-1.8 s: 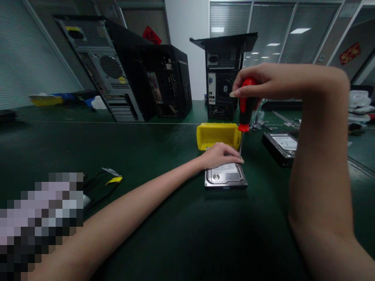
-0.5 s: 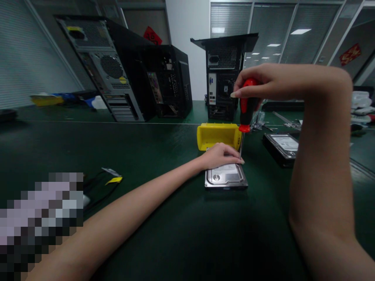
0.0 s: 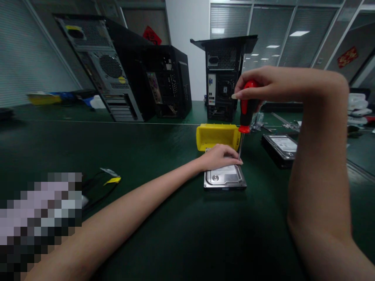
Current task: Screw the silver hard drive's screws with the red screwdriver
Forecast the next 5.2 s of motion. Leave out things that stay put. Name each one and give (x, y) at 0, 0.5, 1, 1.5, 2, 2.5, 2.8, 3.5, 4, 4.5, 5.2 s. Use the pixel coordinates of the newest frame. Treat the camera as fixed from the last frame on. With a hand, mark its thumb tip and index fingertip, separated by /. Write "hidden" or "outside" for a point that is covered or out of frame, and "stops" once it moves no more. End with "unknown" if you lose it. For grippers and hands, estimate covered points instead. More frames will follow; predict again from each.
red and black screwdriver: (245, 121) (245, 121) (245, 119) (263, 108) (261, 112) (258, 114) (255, 117) (252, 119) (249, 121) stops
right hand: (234, 103)/(234, 102) (232, 101)/(231, 102) (235, 100)/(233, 100) (261, 81)/(258, 84) (256, 87)/(255, 91) (253, 89)/(251, 92) (248, 96)/(246, 97) (245, 97)/(242, 98) (241, 101)/(239, 103) stops

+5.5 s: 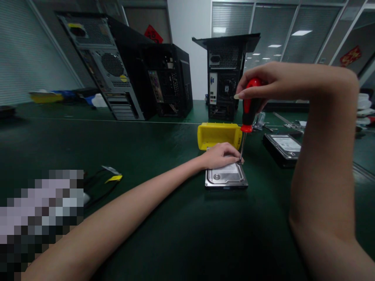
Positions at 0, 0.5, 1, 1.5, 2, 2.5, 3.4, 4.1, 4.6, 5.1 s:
right hand: (238, 100)/(236, 100) (235, 100)/(234, 100) (235, 100)/(239, 101) (240, 104)/(239, 102) (238, 105)/(240, 102) (239, 105)/(242, 102) (242, 106)/(244, 102) (242, 107)/(244, 102) (241, 106)/(241, 102) (231, 99)/(238, 101)

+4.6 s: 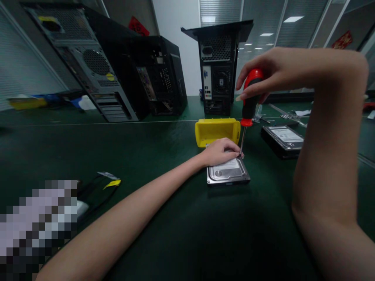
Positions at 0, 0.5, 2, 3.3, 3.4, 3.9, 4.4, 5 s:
left hand: (238, 154)/(243, 158) (239, 154)/(245, 157) (239, 155)/(244, 157) (246, 159)/(246, 159) (246, 159)/(246, 159) (245, 158)/(244, 159) (245, 148)/(245, 158) (242, 142)/(242, 157)
right hand: (240, 100)/(239, 95) (229, 93)/(236, 94) (239, 93)/(238, 94) (238, 87)/(248, 94) (236, 81)/(248, 94) (235, 88)/(241, 92) (244, 85)/(240, 89) (242, 85)/(250, 97)

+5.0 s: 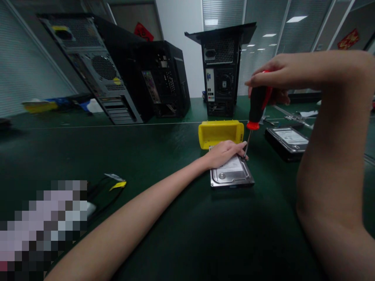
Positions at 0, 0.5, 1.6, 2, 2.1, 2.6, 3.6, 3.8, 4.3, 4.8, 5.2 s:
right hand: (246, 88)/(254, 99) (241, 85)/(265, 98) (246, 86)/(252, 94) (248, 86)/(254, 93) (248, 85)/(251, 92) (243, 87)/(248, 96) (248, 73)/(263, 97) (258, 74)/(257, 95) (246, 81)/(243, 94) (245, 82)/(247, 96) (241, 80)/(255, 94)

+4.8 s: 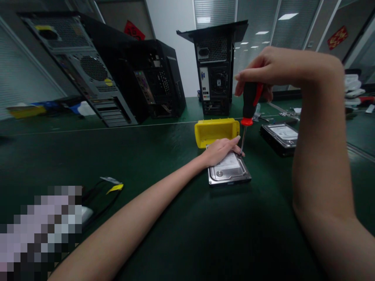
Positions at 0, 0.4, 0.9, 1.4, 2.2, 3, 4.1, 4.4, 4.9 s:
left hand: (239, 138)/(242, 157) (239, 138)/(242, 157) (239, 138)/(243, 157) (239, 138)/(242, 157) (240, 139)/(242, 156) (240, 139)/(243, 156) (243, 150)/(243, 157) stops
right hand: (238, 81)/(240, 94) (233, 78)/(248, 92) (232, 80)/(247, 93) (232, 81)/(240, 93) (235, 69)/(240, 89) (243, 85)/(243, 93) (239, 82)/(244, 95) (243, 82)/(237, 91) (238, 85)/(241, 96)

